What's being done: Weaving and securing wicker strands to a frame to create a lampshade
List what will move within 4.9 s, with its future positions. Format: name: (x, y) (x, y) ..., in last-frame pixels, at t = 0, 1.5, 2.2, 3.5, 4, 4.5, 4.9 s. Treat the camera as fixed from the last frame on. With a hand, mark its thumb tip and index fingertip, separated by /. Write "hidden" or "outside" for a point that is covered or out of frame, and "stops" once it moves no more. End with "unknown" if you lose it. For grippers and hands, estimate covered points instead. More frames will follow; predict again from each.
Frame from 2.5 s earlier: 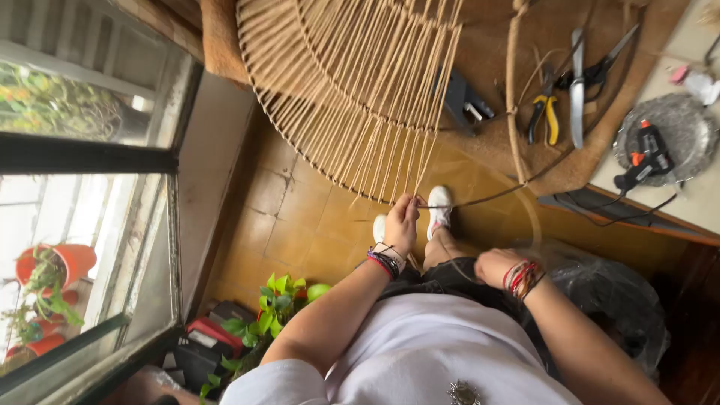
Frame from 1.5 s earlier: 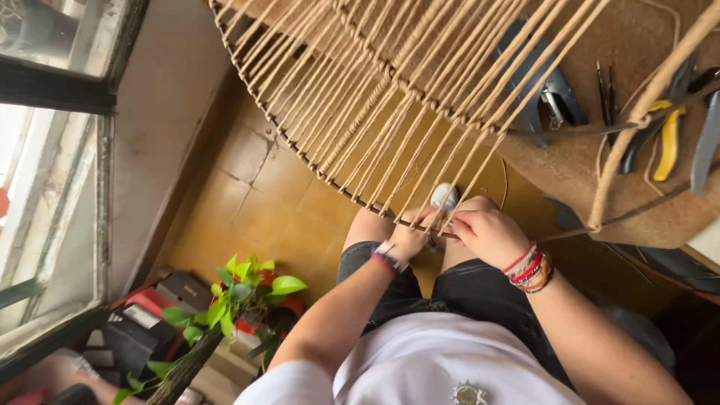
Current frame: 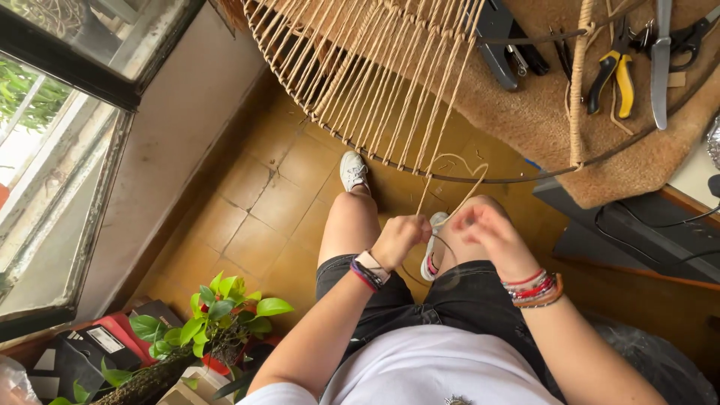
long tan wicker strand: (478, 180) (420, 201) (432, 167) (565, 17) (510, 156) (524, 123) (501, 138)
left hand: (426, 228)/(431, 235) (415, 224)/(418, 228) (434, 179)/(432, 164) (457, 175)/(450, 148) (441, 189)/(459, 191) (463, 209)/(445, 222) (457, 207)/(448, 230)
right hand: (466, 223)/(458, 211) (423, 175)/(430, 170) (447, 172)/(437, 160) (515, 35)/(502, 40) (503, 262)/(490, 263) (500, 201)/(484, 160) (460, 265)/(455, 257)

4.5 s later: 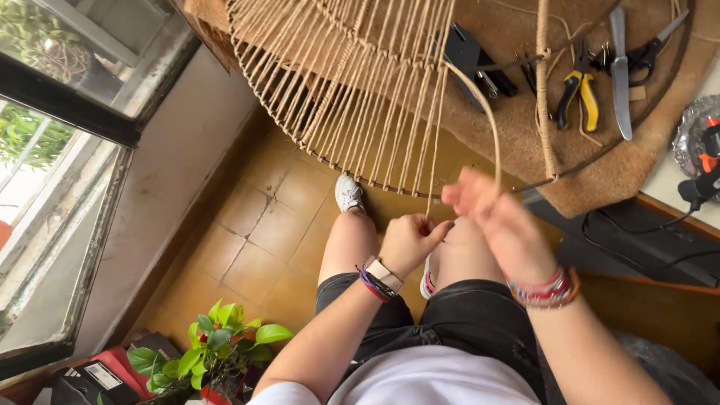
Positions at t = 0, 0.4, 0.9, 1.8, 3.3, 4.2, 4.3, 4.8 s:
long tan wicker strand: (495, 141) (479, 155) (493, 185) (428, 188) (453, 292) (532, 272) (535, 234) (436, 181)
left hand: (448, 224)/(433, 238) (442, 223)/(436, 245) (429, 218)/(429, 222) (427, 200)/(443, 199) (426, 222)/(439, 235) (442, 241)/(421, 252) (441, 238)/(418, 240) (434, 158)/(433, 169)
right hand: (475, 213)/(459, 176) (450, 280)/(445, 272) (441, 290)/(435, 293) (450, 188)/(441, 183) (491, 284)/(488, 306) (470, 246)/(447, 220) (490, 238)/(458, 229) (448, 182)/(442, 179)

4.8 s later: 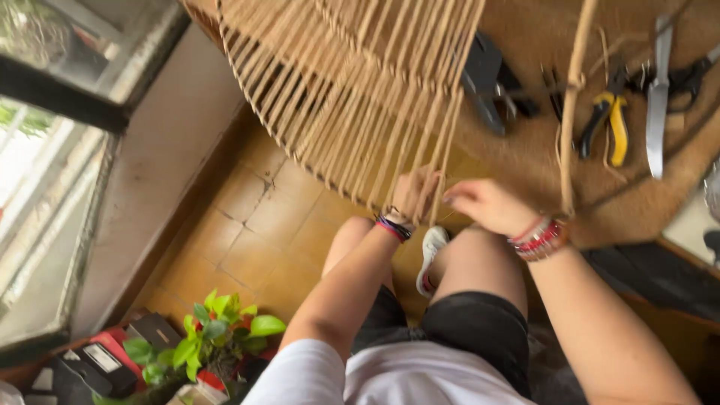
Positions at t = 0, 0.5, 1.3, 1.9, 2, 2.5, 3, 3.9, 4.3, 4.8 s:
long tan wicker strand: (439, 197) (439, 151) (509, 12) (578, 145) (596, 216) (569, 223) outside outside outside outside
left hand: (439, 171)/(437, 181) (428, 219)/(447, 220) (483, 80)/(480, 85) (415, 189)/(424, 138) (417, 191)/(438, 133) (487, 159)/(473, 140) (497, 26)/(489, 29) outside outside/(498, 22) outside/(470, 34)
right hand: (452, 201)/(446, 196) (463, 66)/(462, 76) (508, 62)/(473, 67) (572, 269)/(558, 278) (544, 301)/(541, 295) (485, 44)/(482, 56) outside outside outside outside

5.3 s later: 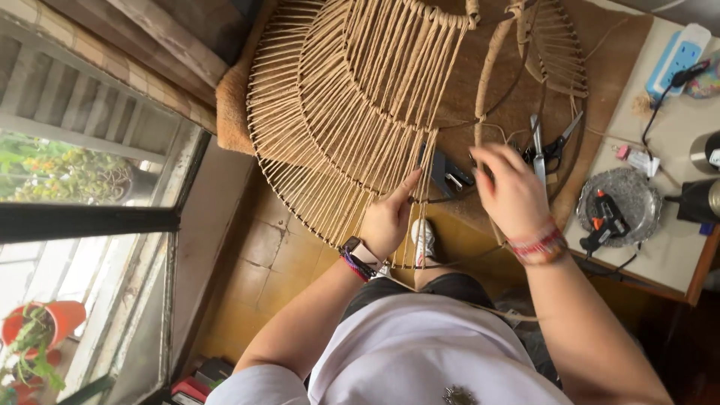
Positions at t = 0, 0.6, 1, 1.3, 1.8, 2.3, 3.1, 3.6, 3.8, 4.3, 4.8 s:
long tan wicker strand: (450, 295) (427, 158) (478, 117) (467, 157) (464, 160) (433, 144) (438, 135) (458, 92) outside outside outside
left hand: (405, 202)/(419, 171) (403, 191)/(423, 168) (442, 164)/(438, 139) (463, 156)/(446, 130) (444, 38)/outside (454, 1)/outside outside/(462, 1) outside outside (539, 57)/(536, 50) (522, 92)/(516, 94)
right hand: (480, 171)/(473, 152) (448, 126)/(436, 124) (501, 83)/(494, 102) (471, 62)/(466, 76) (452, 52)/(468, 67) (452, 25)/(473, 29) (485, 33)/(450, 3) (488, 83)/(466, 86) (484, 86)/(474, 98) (476, 96)/(482, 105) (470, 105)/(468, 101)

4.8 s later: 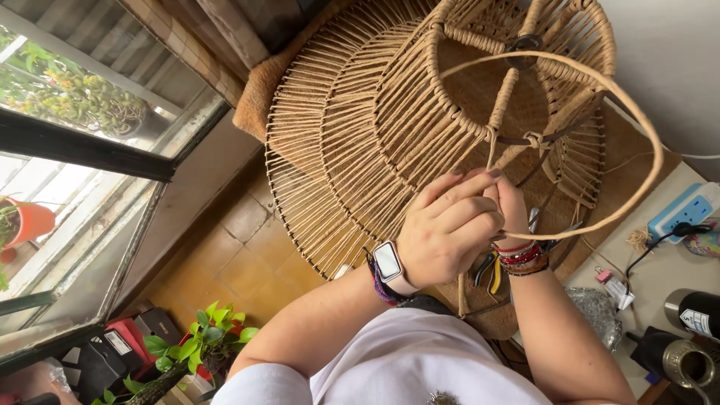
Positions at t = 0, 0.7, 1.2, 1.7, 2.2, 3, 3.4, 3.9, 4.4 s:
long tan wicker strand: (630, 104) (576, 106) (525, 153) (427, 305) (462, 216) (522, 108) (426, 135) (456, 174) (414, 249)
left hand: (499, 232)/(498, 224) (503, 213)/(496, 216) (443, 236)/(445, 241) (433, 224)/(436, 230) (451, 247)/(443, 253) (502, 88)/(491, 98) (495, 67)/(496, 65) (535, 111)/(537, 95) (549, 119)/(533, 127)
right hand: (473, 188)/(472, 182) (489, 176)/(483, 163) (484, 175)/(467, 181) (485, 176)/(469, 182) (481, 204)/(471, 174) (535, 136)/(505, 116) (466, 170)/(466, 160) (494, 172)/(489, 181) (472, 162)/(473, 164)

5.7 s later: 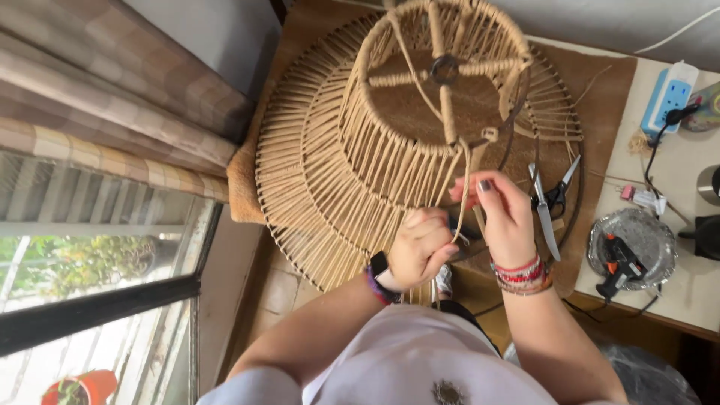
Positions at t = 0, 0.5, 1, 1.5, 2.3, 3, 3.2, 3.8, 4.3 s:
long tan wicker strand: (466, 186) (475, 184) (473, 187) (472, 206) (508, 268) (501, 281) (495, 288) (446, 227) (468, 260)
left hand: (454, 247)/(447, 249) (485, 259)/(482, 252) (463, 267)/(451, 261) (440, 213)/(453, 220) (433, 220)/(449, 245) (449, 202)/(469, 212) (457, 198)/(468, 209) (443, 244)/(456, 225) (446, 211)/(455, 214)
right hand: (482, 180)/(461, 181) (452, 185)/(441, 191) (480, 207)/(463, 221) (476, 258)/(471, 271) (540, 207)/(577, 181) (440, 207)/(449, 199) (444, 207)/(448, 198) (465, 239)/(483, 237) (491, 281)/(466, 268)

